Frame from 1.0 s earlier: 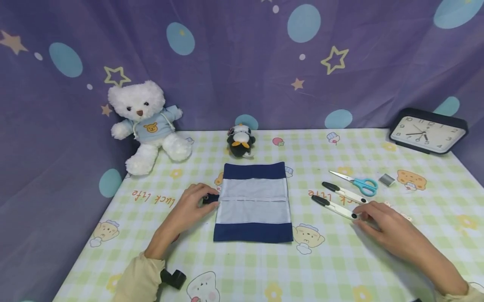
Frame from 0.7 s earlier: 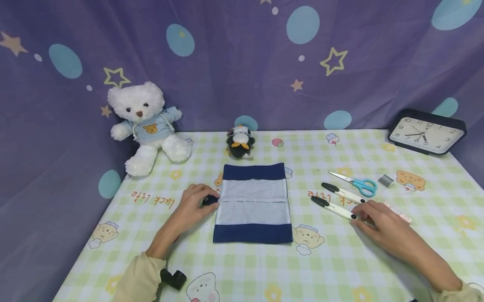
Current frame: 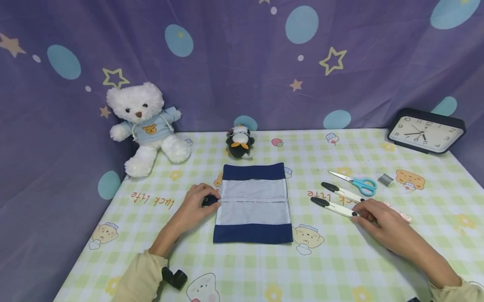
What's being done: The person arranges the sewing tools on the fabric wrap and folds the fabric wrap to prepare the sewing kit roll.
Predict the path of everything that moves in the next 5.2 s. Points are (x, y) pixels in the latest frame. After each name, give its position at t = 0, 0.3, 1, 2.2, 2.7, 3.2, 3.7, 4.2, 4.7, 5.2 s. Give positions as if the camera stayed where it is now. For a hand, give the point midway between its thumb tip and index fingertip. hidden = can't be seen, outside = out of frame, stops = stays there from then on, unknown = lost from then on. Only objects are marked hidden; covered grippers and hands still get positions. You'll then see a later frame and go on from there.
white thread snips with black cap: (334, 207) (334, 208) (332, 203) (323, 193) (308, 185) (291, 183) (279, 182) (273, 180) (263, 179) (258, 180)
right hand: (347, 216) (347, 213) (348, 202) (337, 182) (319, 174) (300, 170) (285, 168) (277, 164) (264, 162) (259, 162)

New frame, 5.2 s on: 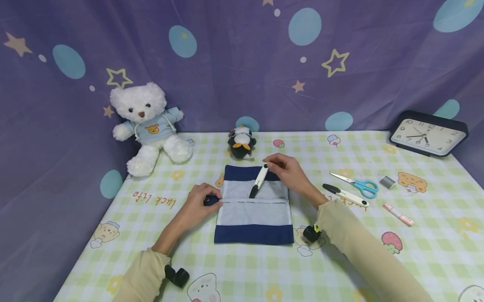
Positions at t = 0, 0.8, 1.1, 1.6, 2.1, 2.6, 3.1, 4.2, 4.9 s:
white thread snips with black cap: (259, 180) (258, 181) (258, 181) (254, 185) (253, 188) (252, 192) (251, 196) (250, 203) (250, 204)
right hand: (261, 163) (259, 164) (257, 164) (253, 167) (251, 169) (248, 173) (246, 176) (244, 184) (245, 184)

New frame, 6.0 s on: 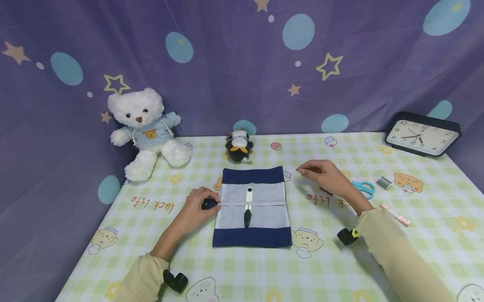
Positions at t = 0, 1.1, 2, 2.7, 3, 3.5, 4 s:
left hand: (215, 205) (215, 206) (230, 203) stops
right hand: (293, 171) (342, 189) (348, 201) (350, 205) (351, 204) (349, 200) (353, 189)

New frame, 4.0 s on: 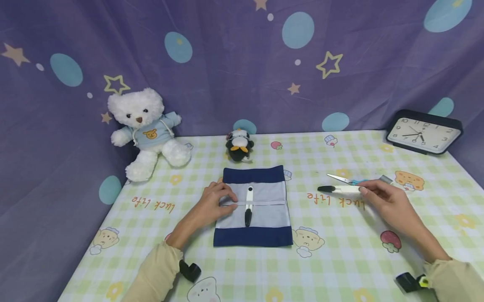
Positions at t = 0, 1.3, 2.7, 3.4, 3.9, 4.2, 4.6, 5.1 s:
white thread snips with black cap: (341, 190) (321, 180) (263, 177) (252, 180) (249, 183) (247, 183) (246, 184) (245, 186)
right hand: (354, 188) (332, 169) (269, 163) (255, 164) (249, 166) (246, 165) (243, 167) (241, 169)

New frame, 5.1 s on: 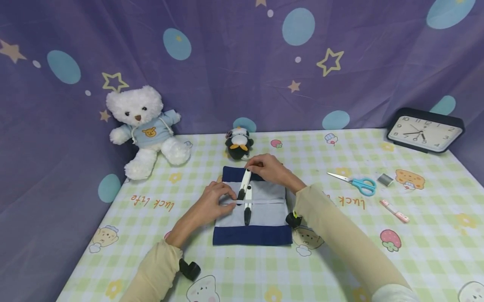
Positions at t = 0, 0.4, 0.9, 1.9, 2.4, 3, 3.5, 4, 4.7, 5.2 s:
white thread snips with black cap: (244, 185) (243, 187) (242, 189) (241, 192) (241, 192) (241, 194) (240, 197) (241, 199) stops
right hand: (241, 168) (242, 169) (240, 171) (237, 173) (237, 175) (236, 177) (235, 179) (235, 181) stops

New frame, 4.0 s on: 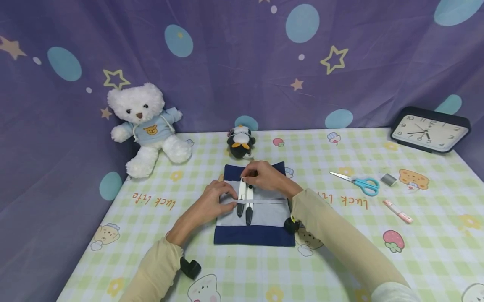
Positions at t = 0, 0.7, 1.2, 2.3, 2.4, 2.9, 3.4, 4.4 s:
left hand: (232, 202) (232, 202) (232, 202) (232, 202) (232, 202) (231, 202) (226, 202) (216, 203)
right hand: (236, 180) (237, 182) (236, 183) (235, 186) (235, 186) (245, 179) (269, 173) (339, 172)

